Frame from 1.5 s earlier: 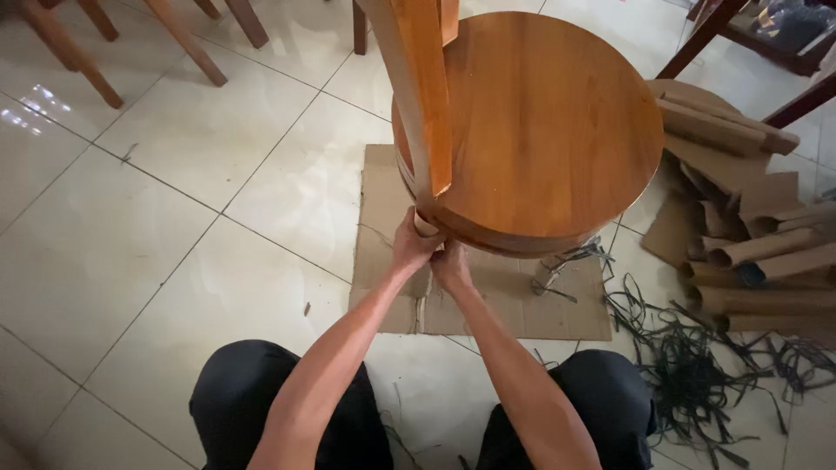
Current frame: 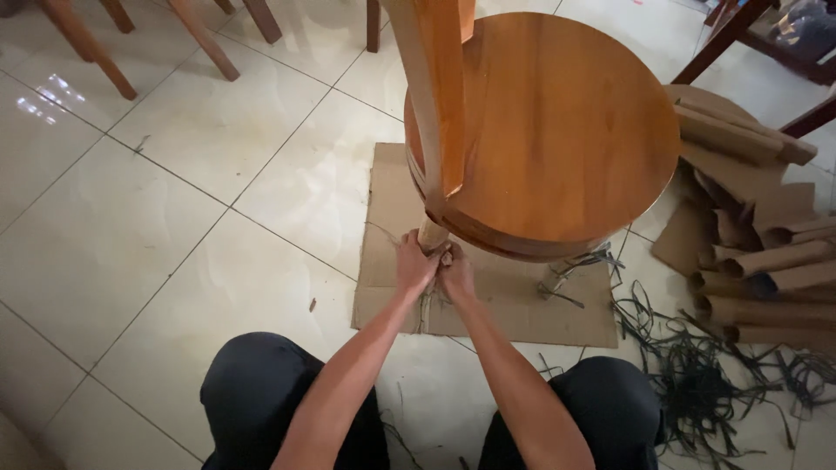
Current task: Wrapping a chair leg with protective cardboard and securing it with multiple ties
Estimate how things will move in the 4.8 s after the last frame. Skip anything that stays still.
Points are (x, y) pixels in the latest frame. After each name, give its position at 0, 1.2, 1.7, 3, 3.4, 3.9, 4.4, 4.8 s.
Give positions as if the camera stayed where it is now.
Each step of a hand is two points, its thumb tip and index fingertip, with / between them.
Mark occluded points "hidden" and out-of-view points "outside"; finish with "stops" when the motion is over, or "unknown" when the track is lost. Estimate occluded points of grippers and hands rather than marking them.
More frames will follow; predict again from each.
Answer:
brown cardboard leg sleeve: (431, 240) (470, 29) (470, 29) (481, 249) (486, 245) (476, 254) (471, 262) (457, 261)
thin black tie strip: hidden hidden hidden hidden (545, 310) (564, 283) (508, 271) (473, 263)
left hand: (445, 248)/(424, 233) (471, 238)/(420, 206) (448, 447)/(395, 408) (471, 255)/(466, 220) (481, 226)/(484, 195) (468, 239)/(467, 213) (464, 243)/(459, 218) (454, 243)/(458, 223)
right hand: (436, 257)/(437, 243) (498, 270)/(478, 259) (586, 319)/(546, 300) (485, 257)/(491, 251) (546, 252)/(528, 244) (618, 233)/(605, 237) (533, 239)/(514, 247) (463, 283)/(477, 264)

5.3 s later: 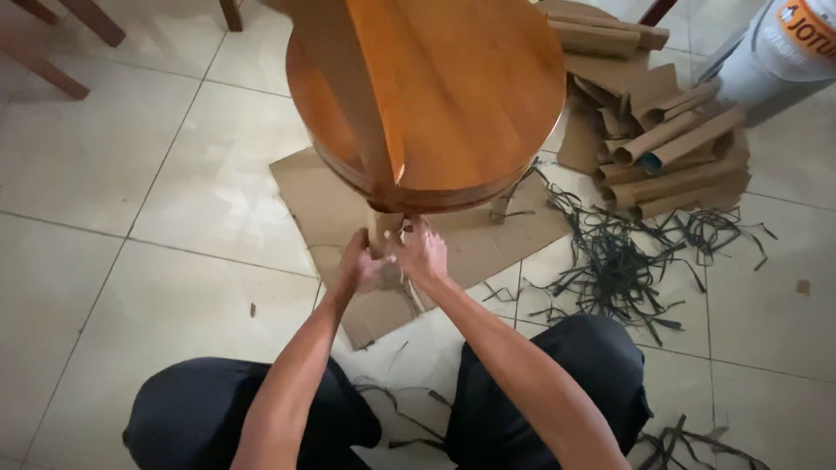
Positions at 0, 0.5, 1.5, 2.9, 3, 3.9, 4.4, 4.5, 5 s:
brown cardboard leg sleeve: (385, 239) (391, 234) (393, 225) (390, 223) (389, 223) (389, 225) stops
thin black tie strip: hidden hidden hidden hidden hidden hidden (425, 226) (433, 223) (404, 224)
left hand: (389, 259)/(367, 227) (393, 250)/(377, 229) (418, 230)/(393, 211) (401, 216)/(398, 204) (400, 221)/(400, 212) (409, 224)/(408, 214) (400, 229)/(391, 212) stops
right hand: (389, 236)/(405, 217) (398, 229)/(408, 223) (405, 232)/(404, 210) (371, 231)/(395, 227) (374, 228)/(397, 235) (373, 229)/(387, 219) (435, 225)/(423, 214) (439, 222)/(437, 205) (405, 228)/(398, 241)

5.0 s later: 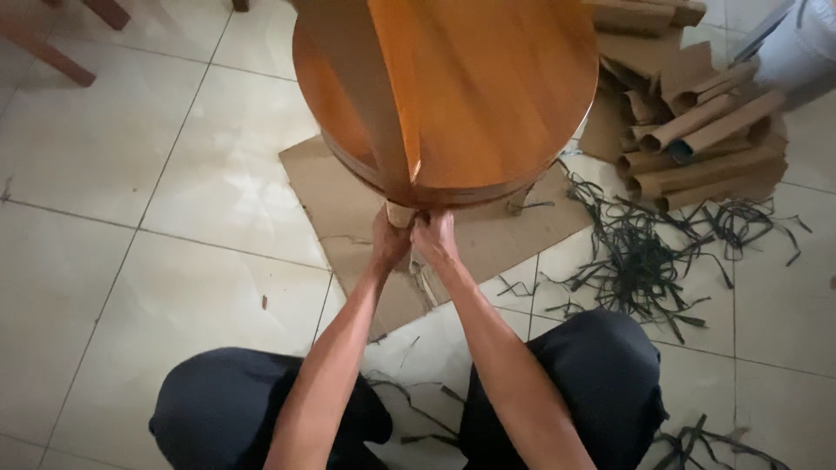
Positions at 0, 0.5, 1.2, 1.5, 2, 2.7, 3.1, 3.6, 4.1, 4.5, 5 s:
thin black tie strip: (421, 217) (414, 215) (392, 206) (374, 217) (383, 242) (392, 252) (396, 250) (393, 250) (392, 241) stops
left hand: (420, 220)/(410, 203) (414, 213)/(414, 203) (383, 200)/(385, 189) (383, 212)/(386, 205) (388, 238)/(388, 230) (408, 248)/(400, 249) (401, 251)/(398, 253) (392, 252)/(387, 249) (379, 249)/(382, 257) (389, 256)/(389, 269) (384, 251)/(384, 264)
right hand: (422, 221)/(414, 234) (403, 218)/(407, 200) (398, 218)/(399, 202) (395, 218)/(403, 207) (421, 241)/(418, 242) (404, 279)/(400, 263) (421, 241)/(418, 243) (401, 244)/(400, 252) (416, 233)/(414, 237) (411, 240)/(411, 230) (401, 270)/(398, 266)

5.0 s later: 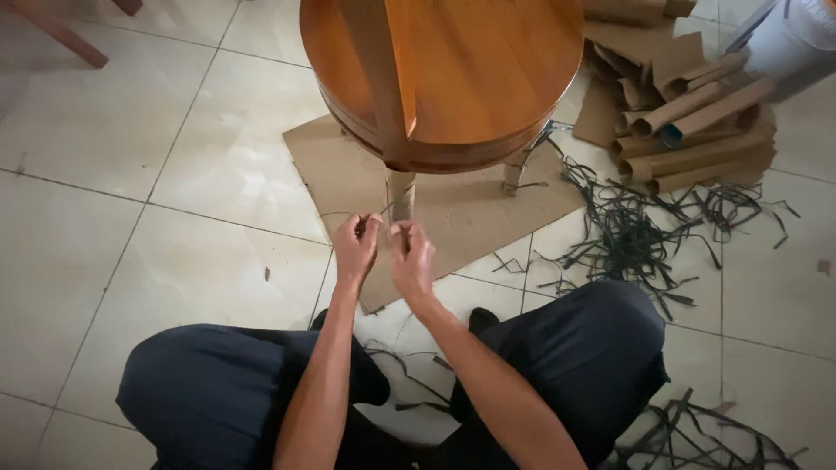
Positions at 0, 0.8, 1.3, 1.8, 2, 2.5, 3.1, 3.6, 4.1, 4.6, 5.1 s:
thin black tie strip: (393, 204) (413, 189) (414, 187) (397, 168) (388, 166) (384, 173) (400, 162) (399, 169) (388, 189) (387, 184) (382, 182)
left hand: (380, 216)/(380, 230) (374, 168)/(372, 184) (407, 169)/(408, 172) (380, 164)/(388, 168) (374, 167)/(380, 174) (375, 175)/(379, 182) (348, 153)/(359, 150) (342, 129)/(344, 139) (379, 181)/(377, 187) (383, 198)/(381, 183) (373, 197)/(377, 196)
right hand: (396, 233)/(393, 230) (474, 206)/(469, 213) (455, 158)/(458, 153) (427, 189)/(425, 172) (397, 188)/(389, 174) (391, 180)/(388, 178) (458, 156)/(459, 158) (462, 156)/(462, 154) (387, 205)/(388, 201) (372, 206)/(375, 205) (402, 185)/(388, 175)

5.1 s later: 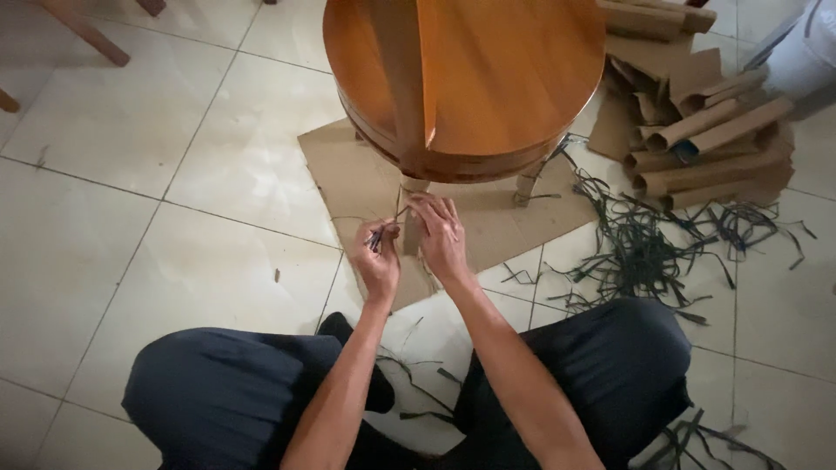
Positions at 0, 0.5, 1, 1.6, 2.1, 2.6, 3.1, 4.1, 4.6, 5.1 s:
thin black tie strip: (400, 209) (399, 214) (400, 212) (408, 223) (411, 199) (417, 200) (413, 194) (427, 192) (431, 194) (416, 191)
left hand: (390, 223)/(394, 222) (390, 237)/(387, 237) (393, 242)/(391, 243) (412, 240)/(411, 237) (404, 207)/(407, 198) (417, 199)/(402, 223) (382, 190)/(392, 191) (413, 191)/(402, 192) stops
right hand: (419, 213)/(406, 202) (422, 200)/(421, 197) (414, 199)/(412, 195) (409, 216)/(400, 207) (412, 215)/(407, 211) (414, 217)/(417, 217) (429, 210)/(430, 215) (448, 190)/(446, 193) (460, 195)/(474, 176) (423, 204)/(425, 198)

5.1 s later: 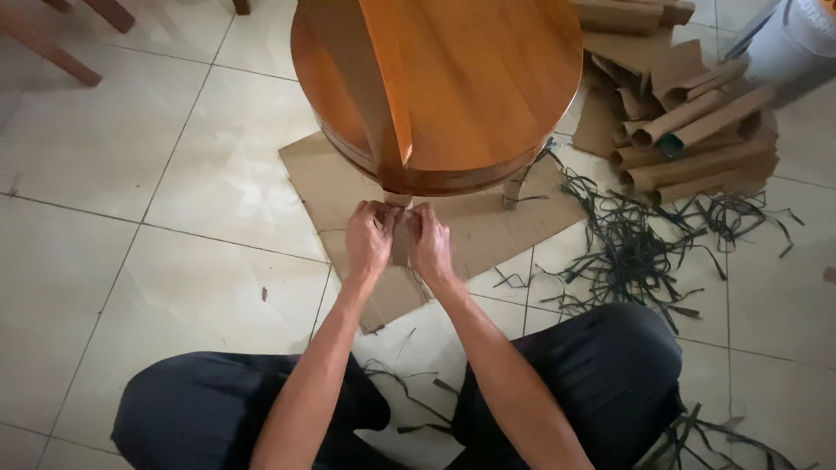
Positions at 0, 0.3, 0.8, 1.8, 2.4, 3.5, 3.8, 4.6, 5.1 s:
thin black tie strip: (401, 210) (401, 213) (401, 215) (407, 227) (406, 220) (402, 212) (401, 214) (396, 211) (383, 200)
left hand: (396, 210)/(390, 216) (394, 213)/(390, 217) (394, 216)/(389, 217) (396, 214)/(396, 217) (398, 218)/(398, 223) (398, 217)/(396, 217) (399, 220)/(396, 219) (374, 204)/(377, 203) (395, 224)/(380, 216)
right hand: (409, 222)/(411, 216) (407, 221)/(405, 222) (413, 220)/(407, 223) (397, 230)/(394, 240) (401, 223)/(401, 232) (404, 214)/(404, 225) (403, 217)/(402, 230) (431, 213)/(422, 224) (480, 263)/(483, 264)

